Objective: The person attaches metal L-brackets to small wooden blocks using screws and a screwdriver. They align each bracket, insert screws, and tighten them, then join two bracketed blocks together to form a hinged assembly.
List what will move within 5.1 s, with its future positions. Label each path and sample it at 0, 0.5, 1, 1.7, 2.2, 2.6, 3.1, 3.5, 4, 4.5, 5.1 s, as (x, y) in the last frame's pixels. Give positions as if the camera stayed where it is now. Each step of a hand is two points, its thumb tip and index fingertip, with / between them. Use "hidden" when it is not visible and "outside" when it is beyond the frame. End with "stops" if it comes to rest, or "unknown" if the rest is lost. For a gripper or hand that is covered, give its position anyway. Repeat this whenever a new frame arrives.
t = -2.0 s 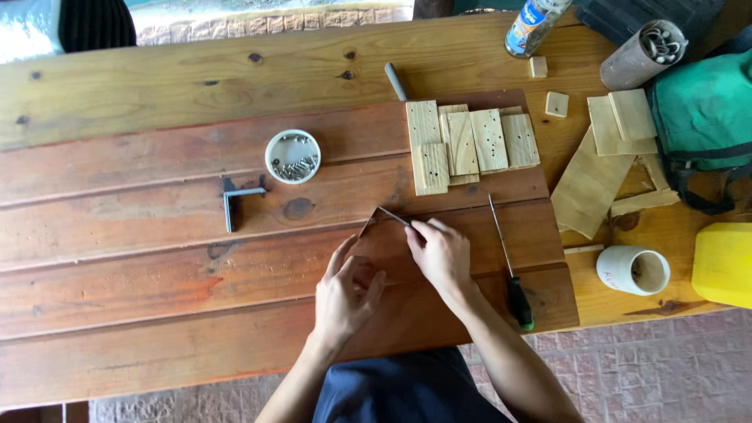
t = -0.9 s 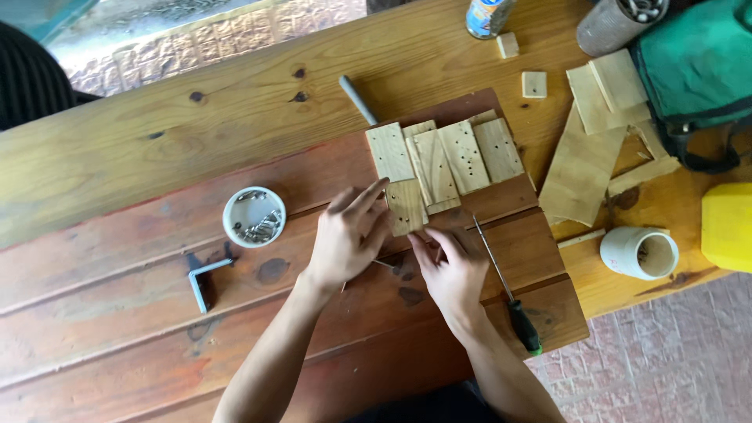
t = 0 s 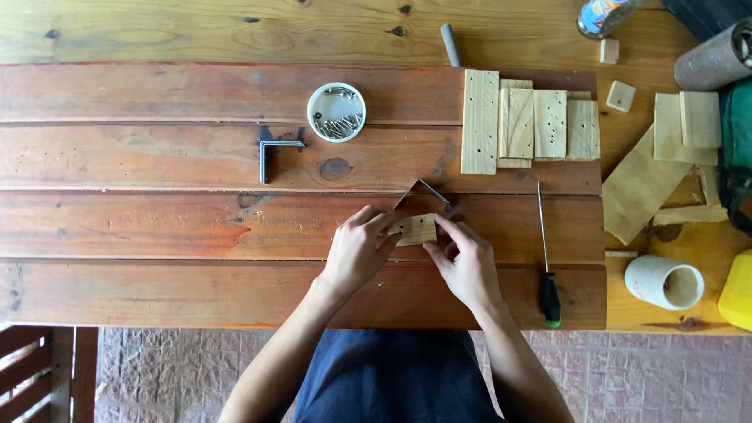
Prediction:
metal L-bracket: (419, 183) (420, 183) (444, 192) (436, 233) (432, 224) stops
left hand: (399, 238)/(400, 214) (399, 237)/(402, 221) (400, 249)/(398, 223) (401, 240)/(404, 230) (405, 240)/(405, 218) (401, 233)/(404, 221) stops
right hand: (429, 244)/(435, 215) (449, 214)/(451, 201) (446, 205)/(444, 199) (436, 238)/(437, 225) (433, 228)/(431, 214) stops

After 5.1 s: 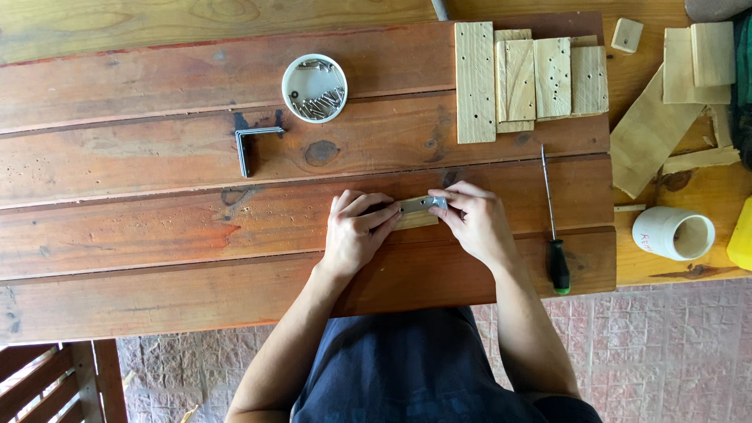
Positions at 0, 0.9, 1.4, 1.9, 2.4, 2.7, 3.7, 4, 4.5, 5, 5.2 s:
left hand: (398, 215)/(401, 206) (397, 214)/(402, 206) (397, 214)/(401, 203) (396, 213)/(398, 204) (396, 204)/(395, 195) (397, 208)/(397, 198) (397, 210)/(402, 202) (398, 211)/(402, 202) (405, 209)/(405, 201) (422, 210)/(416, 197) (424, 216)/(415, 206)
right hand: (429, 206)/(428, 194) (429, 206)/(428, 194) (445, 218)/(462, 179) (364, 135)/(359, 137) (331, 102)/(331, 97) (345, 94)/(348, 99) (429, 199)/(432, 153) (430, 202)/(425, 170) (438, 207)/(440, 174) (438, 226)/(439, 192) (435, 229)/(439, 201)

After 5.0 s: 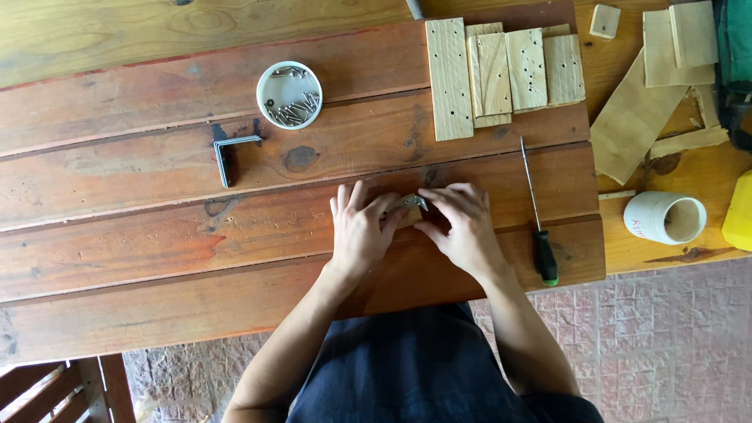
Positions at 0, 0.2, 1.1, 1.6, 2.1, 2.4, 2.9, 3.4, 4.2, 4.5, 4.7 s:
small drilled wooden block: (402, 214) (402, 220) (440, 180) (405, 181) (341, 194) stops
metal L-bracket: (415, 201) (416, 209) (464, 178) (429, 178) (363, 186) stops
screwdriver with black and green handle: (537, 216) (537, 216) (550, 221) (476, 251) (407, 257) (413, 249) (410, 253) (409, 249) stops
small silver screw: (408, 201) (409, 211) hidden hidden (357, 196) stops
left hand: (402, 210)/(395, 198) (403, 216)/(395, 206) (448, 181)/(447, 171) (408, 176)/(406, 168) (349, 193)/(342, 185) stops
right hand: (420, 225)/(418, 191) (417, 228)/(418, 200) (534, 242)/(555, 230) (467, 292)/(486, 266) (423, 283)/(420, 270) (429, 278)/(428, 266) (424, 280)/(420, 263) (419, 283)/(428, 260) (434, 269)/(424, 265) (425, 282)/(438, 265) (435, 271)/(435, 260)

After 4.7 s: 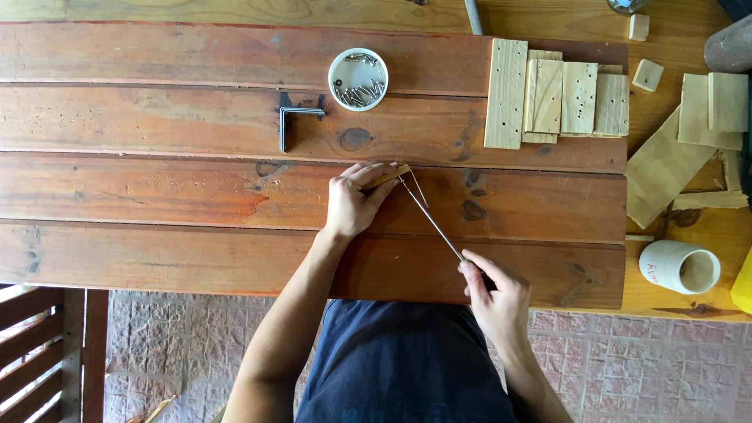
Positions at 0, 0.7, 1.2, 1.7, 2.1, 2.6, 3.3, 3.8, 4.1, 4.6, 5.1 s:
right hand: (464, 265)/(466, 254) (466, 260)/(458, 257) (456, 267)/(461, 257) (453, 269)/(469, 255) (468, 261)/(464, 255) (473, 261)/(469, 257) (454, 270)/(469, 256) (458, 267)/(475, 254) (471, 257)/(464, 245) (454, 266)/(440, 261) (447, 269)/(451, 252)

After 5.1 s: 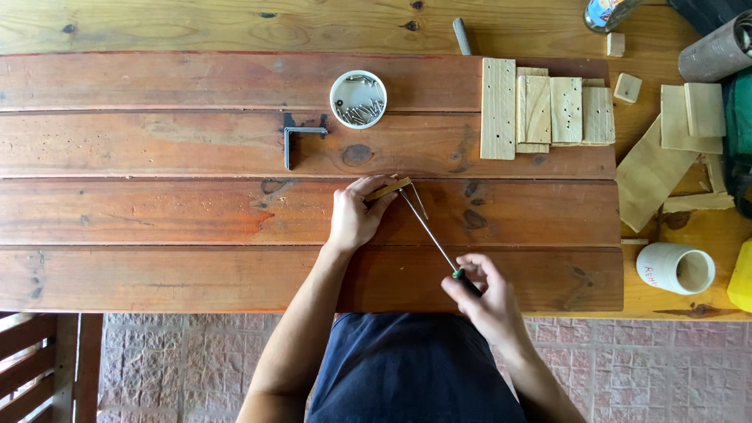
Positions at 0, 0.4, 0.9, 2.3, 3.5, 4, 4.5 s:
small drilled wooden block: (388, 189) (386, 188) (386, 187) (386, 187) (431, 190) (491, 195) (460, 202)
metal L-bracket: (411, 183) (410, 181) (410, 181) (410, 181) (449, 185) (500, 184) (479, 186)
screwdriver with black and green handle: (439, 247) (439, 246) (441, 247) (430, 250) (554, 235) (576, 230) (578, 231)
small silver screw: (401, 190) (401, 188) (399, 188) (399, 186) (439, 185) (495, 186) (467, 191)
left hand: (396, 194)/(396, 179) (396, 192)/(395, 175) (396, 189)/(396, 176) (394, 192)/(393, 173) (438, 190)/(434, 182) (502, 192)/(490, 177) (454, 208)/(451, 177)
right hand: (451, 279)/(454, 262) (457, 269)/(450, 261) (461, 266)/(459, 263) (438, 275)/(439, 259) (551, 264)/(560, 253) (563, 251)/(583, 238) (479, 211)/(494, 173)

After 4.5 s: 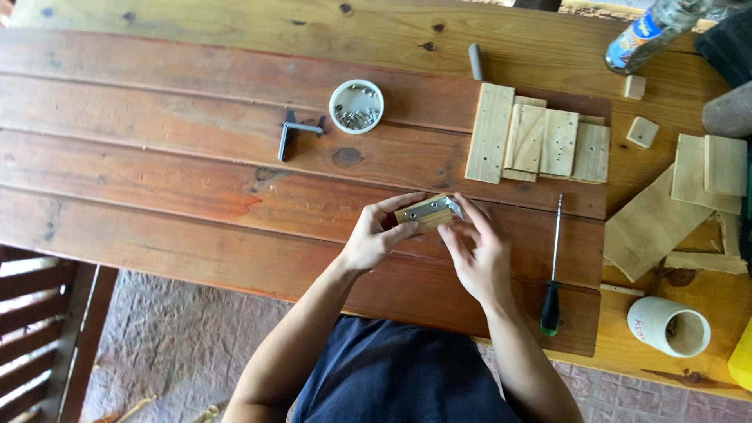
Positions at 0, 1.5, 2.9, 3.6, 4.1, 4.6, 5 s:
small drilled wooden block: (425, 215) (343, 168) (394, 194) (404, 197) (408, 201) stops
metal L-bracket: (445, 203) (365, 166) (413, 183) (424, 186) stops
small silver screw: (434, 206) (352, 164) (402, 188) (415, 193) stops
small silver screw: hidden hidden (381, 200) (401, 209) stops
left hand: (419, 221)/(423, 191) (335, 175)/(336, 164) (382, 206)/(382, 194) (396, 210)/(393, 199) (398, 213)/(396, 203) (400, 211)/(397, 202) (398, 210)/(401, 191)
right hand: (441, 227)/(460, 192) (354, 114)/(346, 116) (387, 205)/(382, 203) (404, 210)/(406, 211) (409, 219)/(404, 211) stops

